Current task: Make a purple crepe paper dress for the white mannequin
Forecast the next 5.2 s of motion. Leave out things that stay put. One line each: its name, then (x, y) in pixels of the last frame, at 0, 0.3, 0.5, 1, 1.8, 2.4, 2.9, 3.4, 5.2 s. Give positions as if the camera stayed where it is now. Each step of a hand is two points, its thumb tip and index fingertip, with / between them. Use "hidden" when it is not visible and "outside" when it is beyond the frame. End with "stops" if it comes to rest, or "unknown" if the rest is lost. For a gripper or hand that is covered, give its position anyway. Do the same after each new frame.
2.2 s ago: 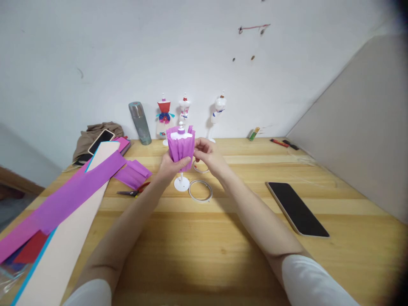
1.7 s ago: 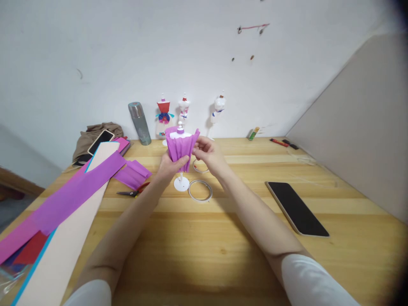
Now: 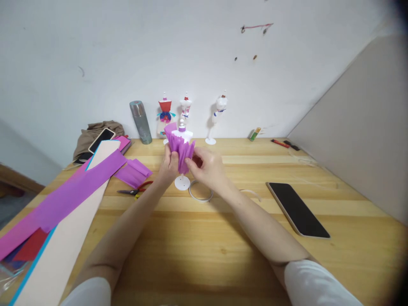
left hand: (176, 148)/(178, 141) (175, 146)/(174, 140) (173, 146)/(176, 141) (185, 157)/(180, 142) (183, 151)/(178, 142) (177, 151)/(180, 145) (177, 148)/(179, 139) (175, 148)/(181, 138) unknown
right hand: (188, 159)/(191, 163) (182, 163)/(187, 167) (181, 163)/(186, 167) (181, 162)/(183, 165) (183, 161)/(183, 161) (184, 162)/(177, 153) (184, 157)/(185, 148) (182, 160)/(183, 164) (195, 142)/(193, 140)

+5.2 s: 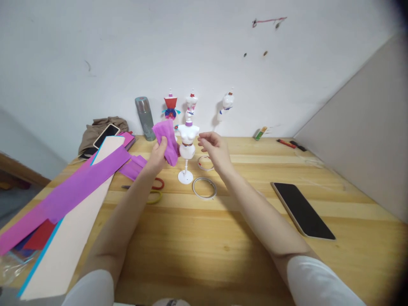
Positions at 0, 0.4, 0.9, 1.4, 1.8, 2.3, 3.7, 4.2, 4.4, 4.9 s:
pleated purple crepe paper: hidden (162, 140) (153, 132) (196, 160) (200, 165) (209, 154) (203, 149) stops
right hand: (201, 140)/(199, 137) (196, 140)/(197, 135) (187, 151)/(184, 148) (193, 161)/(187, 155) (194, 164)/(196, 172) (201, 146)/(200, 146) (192, 151)/(195, 147) (195, 148)/(195, 141) stops

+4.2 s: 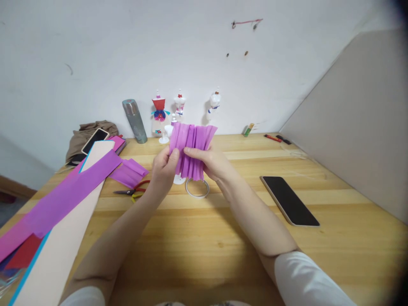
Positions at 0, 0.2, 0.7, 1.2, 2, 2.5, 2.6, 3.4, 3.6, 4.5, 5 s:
left hand: (179, 148)/(180, 158) (177, 148)/(175, 161) (175, 151)/(175, 161) (173, 149)/(173, 160) (170, 148)/(167, 159) (171, 149)/(170, 160) (172, 149)/(172, 159) (178, 153)/(178, 161) (174, 151)/(176, 159) (180, 154)/(182, 158) (190, 156)/(190, 155)

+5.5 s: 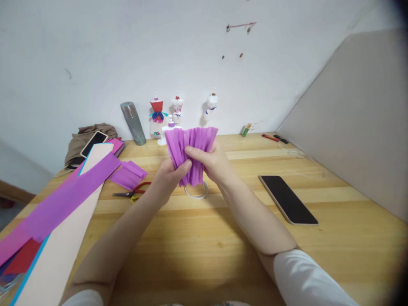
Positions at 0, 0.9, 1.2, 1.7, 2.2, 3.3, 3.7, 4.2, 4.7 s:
pleated purple crepe paper: (190, 153) (185, 161) (172, 150) (172, 148) (185, 148) (176, 150) (175, 153) stops
left hand: (195, 159)/(196, 157) (208, 180)/(201, 165) (191, 162)/(185, 164) (175, 154)/(173, 151) (184, 164)/(177, 137) (189, 165)/(182, 162) (190, 169)/(182, 169) (186, 161)/(183, 165) (190, 167)/(183, 167)
right hand: (184, 147)/(186, 145) (174, 167)/(179, 166) (175, 167)/(171, 153) (167, 165)/(174, 154) (173, 156)/(178, 156) (176, 155)/(181, 156) (177, 153)/(181, 160) (182, 144)/(185, 159) (186, 139)/(191, 154)

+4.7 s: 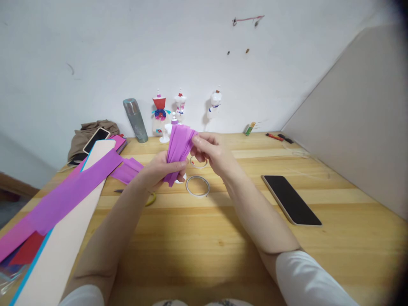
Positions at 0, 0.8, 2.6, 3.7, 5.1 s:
pleated purple crepe paper: (178, 151) (179, 154) (161, 140) (164, 140) (166, 145)
white mannequin with purple collar: (171, 127) (171, 127) (176, 149) (172, 153) (168, 152)
left hand: (193, 164)/(185, 165) (194, 167)/(186, 171) (172, 149)/(166, 155) (174, 145)/(169, 148) (180, 154)/(169, 156)
right hand: (188, 136)/(193, 151) (182, 151)/(186, 150) (173, 154)/(171, 143) (169, 157)/(171, 147) (165, 159)/(165, 145)

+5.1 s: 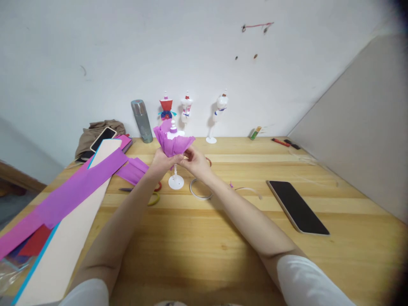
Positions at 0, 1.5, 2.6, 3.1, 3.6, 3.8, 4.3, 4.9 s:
left hand: (186, 155)/(175, 157) (183, 156)/(175, 156) (182, 151)/(184, 153) (174, 145)/(182, 149) (178, 148)/(183, 152) (180, 150)/(182, 152) (184, 152)/(179, 152) (183, 152)/(182, 151)
right hand: (171, 159)/(171, 146) (170, 159)/(173, 151) (187, 146)/(184, 142) (179, 155)/(176, 148) (178, 156)/(171, 146) (178, 157)/(171, 147) (177, 158)/(173, 159) (177, 160)/(179, 162)

